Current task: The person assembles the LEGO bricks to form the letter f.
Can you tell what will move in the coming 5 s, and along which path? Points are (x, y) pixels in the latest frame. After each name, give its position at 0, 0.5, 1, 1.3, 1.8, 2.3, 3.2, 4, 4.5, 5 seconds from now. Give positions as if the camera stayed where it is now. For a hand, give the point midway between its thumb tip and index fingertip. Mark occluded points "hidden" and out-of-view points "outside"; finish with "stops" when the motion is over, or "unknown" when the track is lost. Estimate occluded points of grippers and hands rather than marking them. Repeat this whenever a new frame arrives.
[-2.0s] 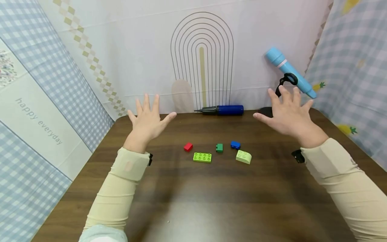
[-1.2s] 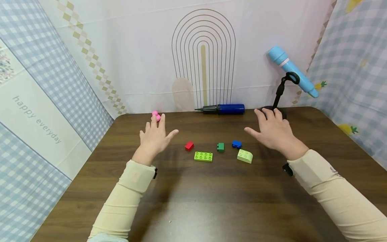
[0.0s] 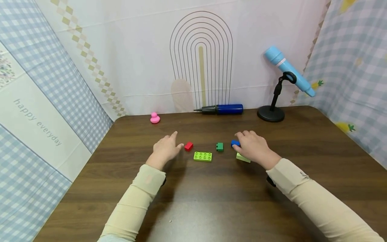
small red brick: (189, 146) (189, 146) (191, 145) (192, 145) (196, 146) (198, 148) (206, 151) (207, 154) stops
small dark green brick: (220, 147) (220, 147) (219, 147) (218, 147) (218, 143) (223, 142) (216, 145) (208, 148) stops
left hand: (182, 137) (189, 142) (189, 146) (191, 146) (197, 147) (199, 149) (206, 155) stops
right hand: (235, 141) (226, 145) (221, 147) (221, 150) (220, 143) (222, 142) (217, 147) (209, 150) stops

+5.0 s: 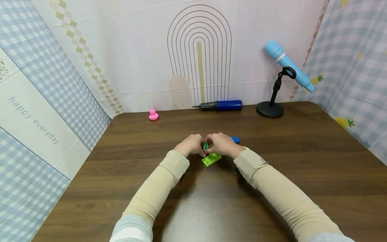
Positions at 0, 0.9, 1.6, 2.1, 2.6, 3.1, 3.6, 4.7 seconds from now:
small blue brick: (236, 140) (236, 140) (236, 140) (236, 140) (234, 141) (233, 141) (232, 135) (223, 140)
right hand: (206, 148) (207, 148) (225, 136) (234, 134) (235, 137) (236, 139) (234, 137) (224, 142)

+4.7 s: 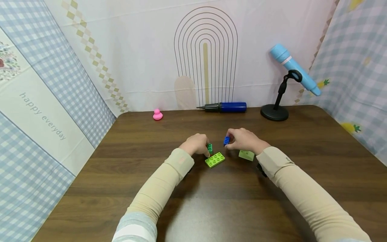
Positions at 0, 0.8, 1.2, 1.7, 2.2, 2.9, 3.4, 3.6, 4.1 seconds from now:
flat lime green plate: (215, 160) (215, 160) (215, 160) (215, 160) (215, 160) (214, 160) (219, 159) (222, 154) (220, 149)
small blue brick: (227, 141) (219, 142) (217, 142) (221, 144) (229, 147) hidden hidden hidden hidden
right hand: (228, 143) (220, 144) (218, 145) (221, 146) (230, 148) (219, 158) (223, 159) (226, 154) (223, 150)

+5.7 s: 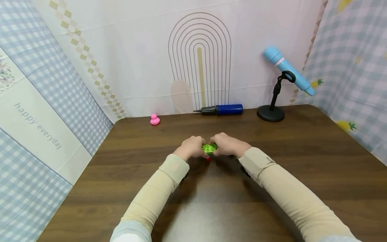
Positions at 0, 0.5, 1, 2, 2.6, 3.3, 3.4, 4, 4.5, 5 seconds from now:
small blue brick: hidden hidden (231, 152) (231, 152) (231, 152) (230, 149) (229, 149) (227, 144) (224, 142) (221, 141)
right hand: (213, 150) (213, 150) (214, 150) (218, 148) (231, 144) (230, 149) (230, 150) (227, 146) (223, 143) (221, 143)

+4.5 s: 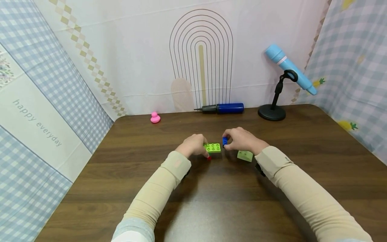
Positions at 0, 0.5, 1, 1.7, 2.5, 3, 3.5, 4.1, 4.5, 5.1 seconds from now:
small blue brick: (225, 141) (222, 140) (219, 141) (210, 141) (209, 143) stops
right hand: (224, 142) (222, 142) (218, 142) (210, 144) (208, 146) (209, 146) (209, 147) (216, 141) (239, 148) (243, 151)

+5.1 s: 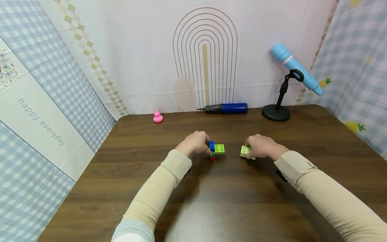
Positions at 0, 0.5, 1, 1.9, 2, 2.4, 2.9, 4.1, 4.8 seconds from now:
pale green curved brick: (247, 153) (241, 147) (233, 144) (217, 141) stops
right hand: (247, 152) (242, 147) (233, 144) (217, 142) (216, 142) stops

